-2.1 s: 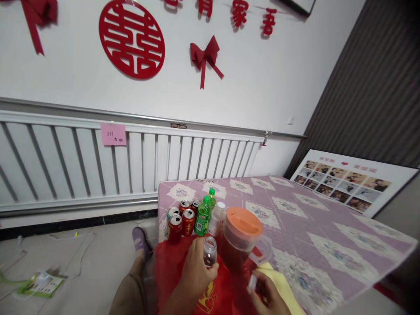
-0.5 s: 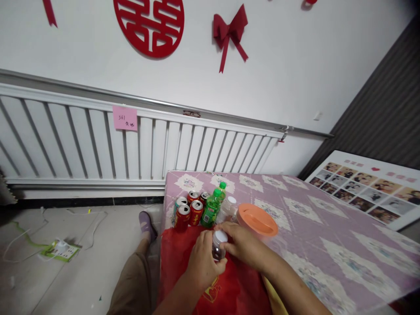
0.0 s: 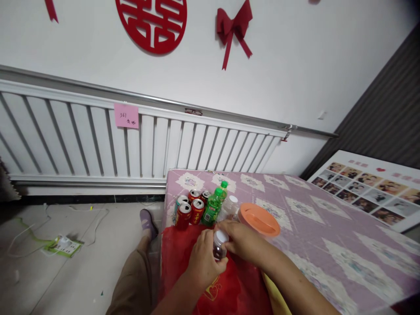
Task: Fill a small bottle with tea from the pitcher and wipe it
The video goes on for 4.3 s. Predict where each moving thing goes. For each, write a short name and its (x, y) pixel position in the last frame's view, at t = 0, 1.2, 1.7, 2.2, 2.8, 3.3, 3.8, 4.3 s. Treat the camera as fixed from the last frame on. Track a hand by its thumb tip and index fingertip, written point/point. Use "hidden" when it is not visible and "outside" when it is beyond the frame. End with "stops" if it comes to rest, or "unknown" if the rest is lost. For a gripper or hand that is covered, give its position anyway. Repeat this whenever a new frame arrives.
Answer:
yellow cloth: (276, 297) (276, 297) (276, 297) (276, 297) (276, 297) (276, 297) (276, 297) (296, 305)
right hand: (228, 245)/(218, 240) (218, 244)/(221, 236) (219, 243)/(221, 237) (217, 243)/(218, 232) (216, 241)/(216, 230) (216, 242)/(216, 231) (257, 274)/(249, 265) (289, 303)/(285, 285)

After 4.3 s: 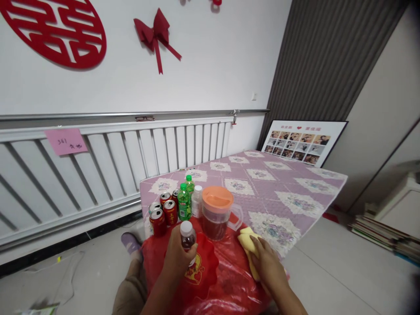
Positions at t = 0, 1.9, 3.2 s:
yellow cloth: (255, 249) (192, 228) (199, 276)
right hand: (254, 251)/(250, 239) (186, 212)/(184, 209) (194, 261)/(190, 245)

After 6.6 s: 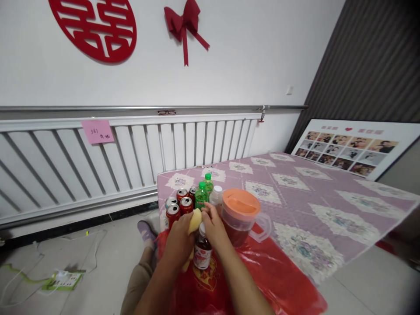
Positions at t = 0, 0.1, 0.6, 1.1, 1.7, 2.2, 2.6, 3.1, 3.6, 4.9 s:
small clear bottle of tea: (202, 251) (202, 251) (204, 246) (203, 256) (202, 252) (201, 260) (206, 259) stops
yellow cloth: (193, 229) (192, 231) (195, 252) (194, 243) (189, 247) (189, 255) (183, 258) (192, 238) (193, 249) (189, 276)
left hand: (190, 231)/(194, 212) (188, 237)/(194, 217) (185, 266)/(196, 251) (182, 255)/(190, 234) (184, 244)/(192, 223) (186, 246)/(189, 226) (179, 250)/(174, 227) (188, 245)/(196, 225) (187, 257)/(194, 235) (180, 272)/(190, 248)
right hand: (203, 211)/(202, 202) (202, 211)/(200, 203) (201, 210)/(198, 205) (200, 211)/(197, 205) (203, 212)/(201, 208) (198, 223)/(198, 217) (202, 236)/(200, 229) (201, 227)/(197, 214) stops

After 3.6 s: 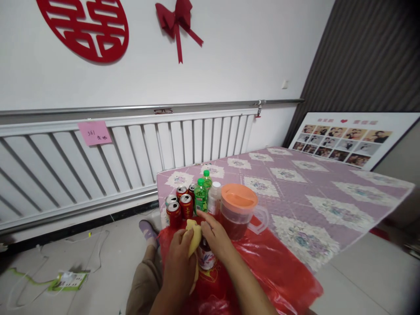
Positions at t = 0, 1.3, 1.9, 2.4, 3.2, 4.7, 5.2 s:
yellow cloth: (194, 243) (191, 269) (197, 263) (190, 253) (195, 243) (205, 284) (240, 273)
left hand: (188, 251)/(194, 230) (182, 266)/(190, 243) (184, 277)/(200, 255) (182, 259)/(189, 232) (190, 255)/(196, 235) (192, 269)/(194, 257) (204, 261)/(191, 233)
right hand: (202, 221)/(195, 210) (200, 221)/(195, 210) (200, 220)/(195, 209) (201, 221)/(196, 210) (201, 220)/(195, 210) (226, 270)/(220, 246) (240, 264)/(234, 252)

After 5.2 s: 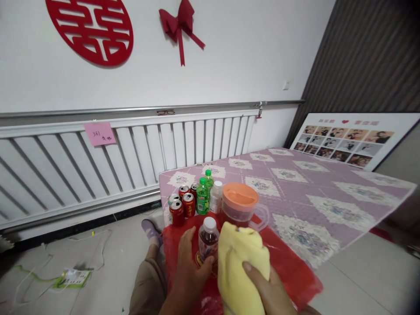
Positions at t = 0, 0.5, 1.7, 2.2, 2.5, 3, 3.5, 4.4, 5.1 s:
small clear bottle of tea: (207, 245) (208, 256) hidden (210, 245) (210, 244) (210, 238) (207, 242) stops
white bottle cap: (210, 224) hidden hidden (209, 224) (209, 224) (209, 224) (204, 225) (199, 224) (201, 225)
yellow cloth: (241, 267) (202, 229) (199, 255) (229, 238) (226, 243) (223, 251) (217, 264) (213, 262) (213, 265)
left hand: (206, 256)/(194, 230) (216, 245)/(210, 219) unknown
right hand: (241, 258)/(235, 248) (213, 240)/(199, 212) (212, 273)/(198, 244) (233, 249)/(226, 231) unknown

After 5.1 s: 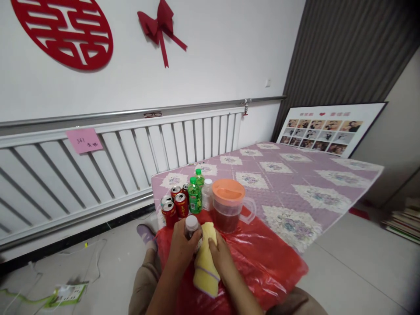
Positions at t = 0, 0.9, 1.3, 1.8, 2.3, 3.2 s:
yellow cloth: (207, 260) (201, 262) (201, 249) (202, 261) (199, 249) (203, 255)
left hand: (196, 230)/(192, 222) (197, 228)/(192, 219) (196, 229)/(195, 219) (189, 240)/(192, 220) (191, 241)/(191, 221) (193, 241)/(187, 225)
right hand: (210, 235)/(210, 223) (203, 254)/(205, 231) (201, 244)/(205, 222) (204, 254)/(204, 231) (200, 242)/(199, 220) (206, 242)/(202, 224)

